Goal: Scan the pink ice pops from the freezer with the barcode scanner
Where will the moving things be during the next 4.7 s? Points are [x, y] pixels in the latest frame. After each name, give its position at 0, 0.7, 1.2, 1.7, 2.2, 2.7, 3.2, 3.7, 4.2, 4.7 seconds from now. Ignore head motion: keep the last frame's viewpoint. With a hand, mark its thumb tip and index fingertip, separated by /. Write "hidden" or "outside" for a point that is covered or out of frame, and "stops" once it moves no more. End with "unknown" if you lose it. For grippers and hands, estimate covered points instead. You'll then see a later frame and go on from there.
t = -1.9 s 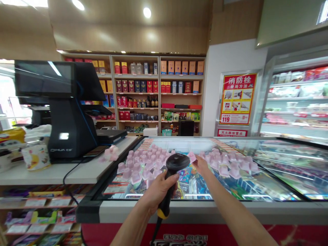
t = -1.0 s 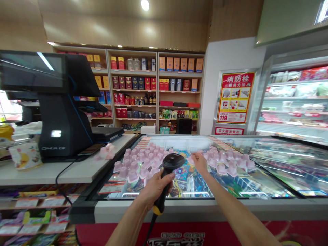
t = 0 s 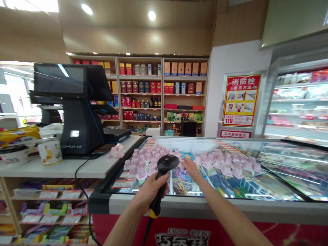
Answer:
black and yellow barcode scanner: [162, 178] [171, 174] [160, 171] [155, 172] [167, 172] [169, 171] [169, 172] [165, 170] [169, 170] [156, 169]
pink ice pop cup: [182, 164] [199, 160] [199, 158] [199, 158] [199, 158] hidden hidden hidden hidden hidden
pink ice pop cup: hidden hidden hidden [181, 156] [186, 152] [186, 151] [186, 152] [186, 152] [186, 153] hidden
left hand: [170, 173]/[168, 181] [179, 170]/[177, 178] [167, 167]/[165, 173] [161, 166]/[161, 174] [174, 168]/[171, 175] [176, 169]/[174, 175] [175, 170]/[173, 177] [171, 167]/[171, 173] [174, 165]/[172, 173] [161, 163]/[161, 170]
right hand: [182, 163]/[180, 161] [199, 160]/[198, 157] [205, 159]/[204, 155] [182, 155]/[180, 153] [187, 151]/[188, 150] [187, 149]/[187, 151] [187, 149]/[187, 151] [187, 148]/[188, 152] [187, 150]/[187, 151] [190, 156]/[190, 153]

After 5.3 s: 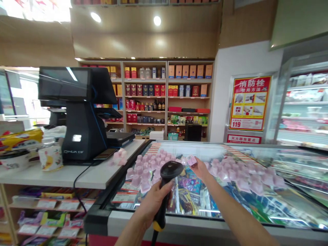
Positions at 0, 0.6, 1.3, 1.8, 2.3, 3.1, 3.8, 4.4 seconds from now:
black and yellow barcode scanner: [166, 187] [170, 184] [160, 177] [169, 183] [170, 187] [160, 185] [165, 192] [181, 198]
pink ice pop cup: hidden hidden [179, 163] [190, 161] hidden hidden hidden hidden
pink ice pop cup: hidden hidden hidden hidden hidden [177, 164] [186, 164] [195, 164]
left hand: [173, 180]/[172, 189] [180, 178]/[177, 185] [167, 172]/[165, 178] [178, 177]/[175, 183] [180, 180]/[176, 188] [168, 178]/[165, 187] [174, 185]/[171, 193] [191, 193]/[187, 200]
right hand: [193, 156]/[194, 157] [195, 163]/[194, 159] [185, 161]/[181, 157] [193, 159]/[192, 159] unknown

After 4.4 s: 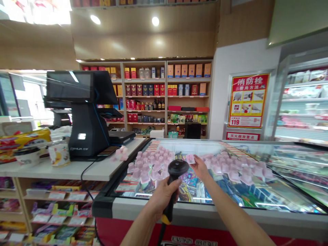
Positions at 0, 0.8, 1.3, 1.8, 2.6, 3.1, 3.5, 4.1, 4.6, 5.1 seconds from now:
black and yellow barcode scanner: [173, 184] [147, 184] [161, 192] [168, 188] [150, 186] [153, 187] [170, 187] [153, 179] [147, 182] [168, 188]
pink ice pop cup: hidden [166, 174] [183, 160] [188, 164] hidden hidden hidden hidden hidden hidden
pink ice pop cup: hidden hidden hidden hidden hidden [173, 171] [187, 162] hidden hidden hidden
pink ice pop cup: hidden hidden hidden hidden hidden hidden hidden hidden [169, 162] [184, 160]
left hand: [182, 179]/[178, 186] [154, 178]/[153, 185] [169, 186]/[168, 193] [176, 182]/[173, 190] [157, 178]/[156, 186] [161, 181]/[159, 189] [177, 183]/[174, 189] [160, 174]/[159, 182] [155, 177]/[153, 185] [175, 182]/[172, 190]
right hand: [194, 158]/[194, 156] [169, 171]/[167, 165] [186, 158]/[186, 158] [190, 162]/[188, 160] [183, 166]/[183, 161] [176, 170]/[174, 168] [190, 163]/[190, 163] [189, 165]/[188, 162] [168, 163]/[167, 160] [187, 157]/[186, 157]

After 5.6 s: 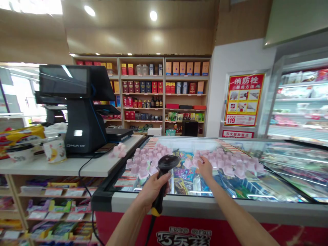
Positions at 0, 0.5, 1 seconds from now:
black and yellow barcode scanner: [163, 178] [151, 176] [152, 176]
left hand: [171, 172]/[171, 178] [158, 170]/[157, 177] [159, 170]/[158, 178]
right hand: [199, 161]/[198, 157] [174, 159]/[174, 153] [174, 154]/[173, 152]

